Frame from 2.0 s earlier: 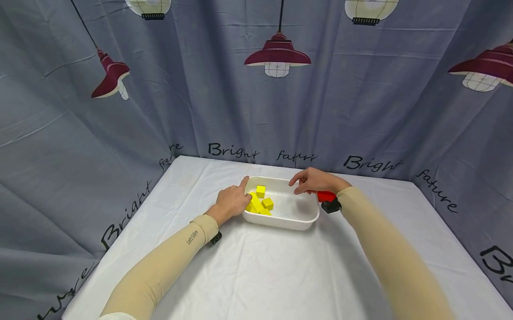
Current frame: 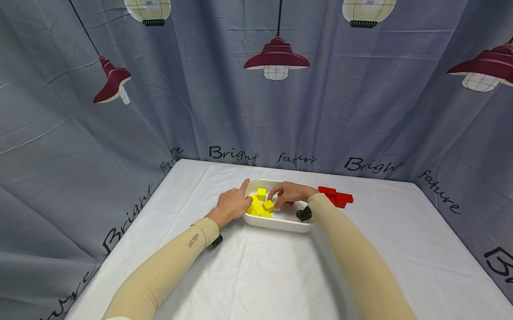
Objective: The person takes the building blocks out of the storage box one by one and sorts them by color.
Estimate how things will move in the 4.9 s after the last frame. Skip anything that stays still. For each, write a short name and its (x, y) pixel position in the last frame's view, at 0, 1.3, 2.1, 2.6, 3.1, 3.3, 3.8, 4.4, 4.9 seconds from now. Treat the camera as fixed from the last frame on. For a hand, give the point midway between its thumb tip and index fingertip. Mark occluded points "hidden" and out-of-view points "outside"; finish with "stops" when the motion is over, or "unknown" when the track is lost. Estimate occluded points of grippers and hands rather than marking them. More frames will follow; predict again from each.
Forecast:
small yellow cube: (269, 206) (288, 197) (309, 191) (322, 192) (330, 197) (329, 202) (324, 209) stops
right hand: (278, 205) (297, 196) (320, 190) (333, 191) (340, 196) (339, 202) (335, 208) stops

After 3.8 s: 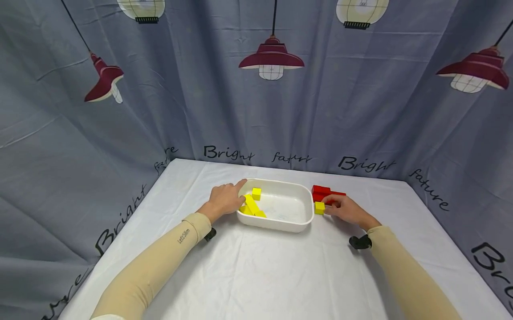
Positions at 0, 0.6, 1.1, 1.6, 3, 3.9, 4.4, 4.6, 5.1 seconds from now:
right hand: (329, 207) (329, 209) (330, 210) (329, 209) (310, 190) (278, 187) (269, 188) (266, 189) (263, 192)

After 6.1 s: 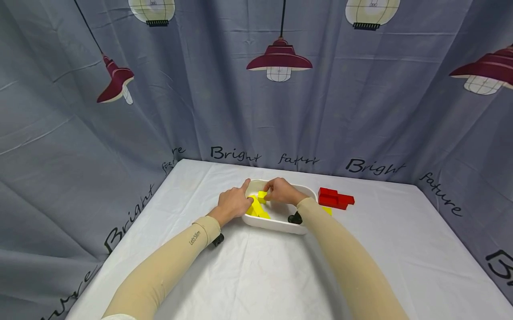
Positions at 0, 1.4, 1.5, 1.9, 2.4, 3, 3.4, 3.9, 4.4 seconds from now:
small yellow cube: (263, 196) (281, 192) (285, 192) (301, 192) (319, 196) (335, 203) (339, 207) (338, 213) (336, 214)
right hand: (270, 197) (290, 192) (293, 192) (309, 192) (329, 194) (346, 202) (350, 205) (349, 212) (346, 213)

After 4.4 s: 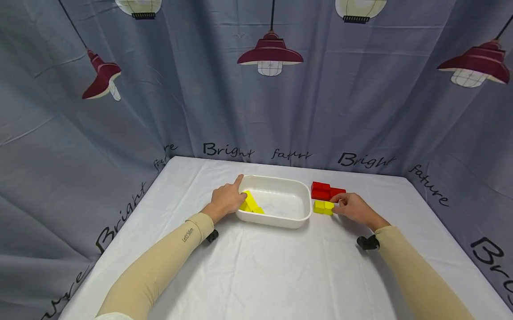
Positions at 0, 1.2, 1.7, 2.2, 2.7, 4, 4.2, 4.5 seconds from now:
right hand: (338, 207) (329, 200) (316, 196) (296, 189) (278, 189) (253, 195) (254, 195) (258, 194)

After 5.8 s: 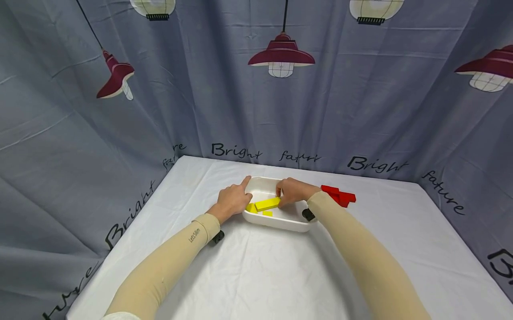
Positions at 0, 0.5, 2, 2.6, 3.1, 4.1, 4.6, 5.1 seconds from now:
long yellow block: (268, 204) (268, 202) (309, 195) (339, 197) (357, 205) (358, 218) stops
right hand: (285, 203) (284, 202) (327, 196) (356, 200) (373, 208) (374, 221) (369, 216) (352, 208)

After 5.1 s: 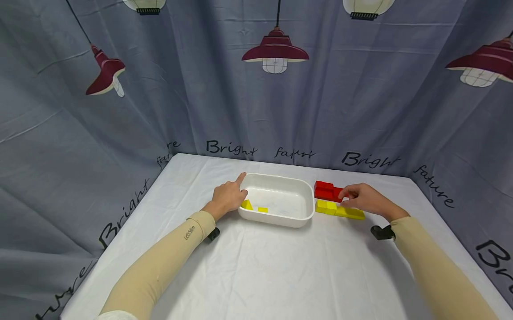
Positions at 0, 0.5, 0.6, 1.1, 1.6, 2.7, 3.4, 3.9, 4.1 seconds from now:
right hand: (346, 203) (326, 198) (322, 197) (303, 197) (287, 199) (269, 209) (271, 212) (272, 211) (276, 209)

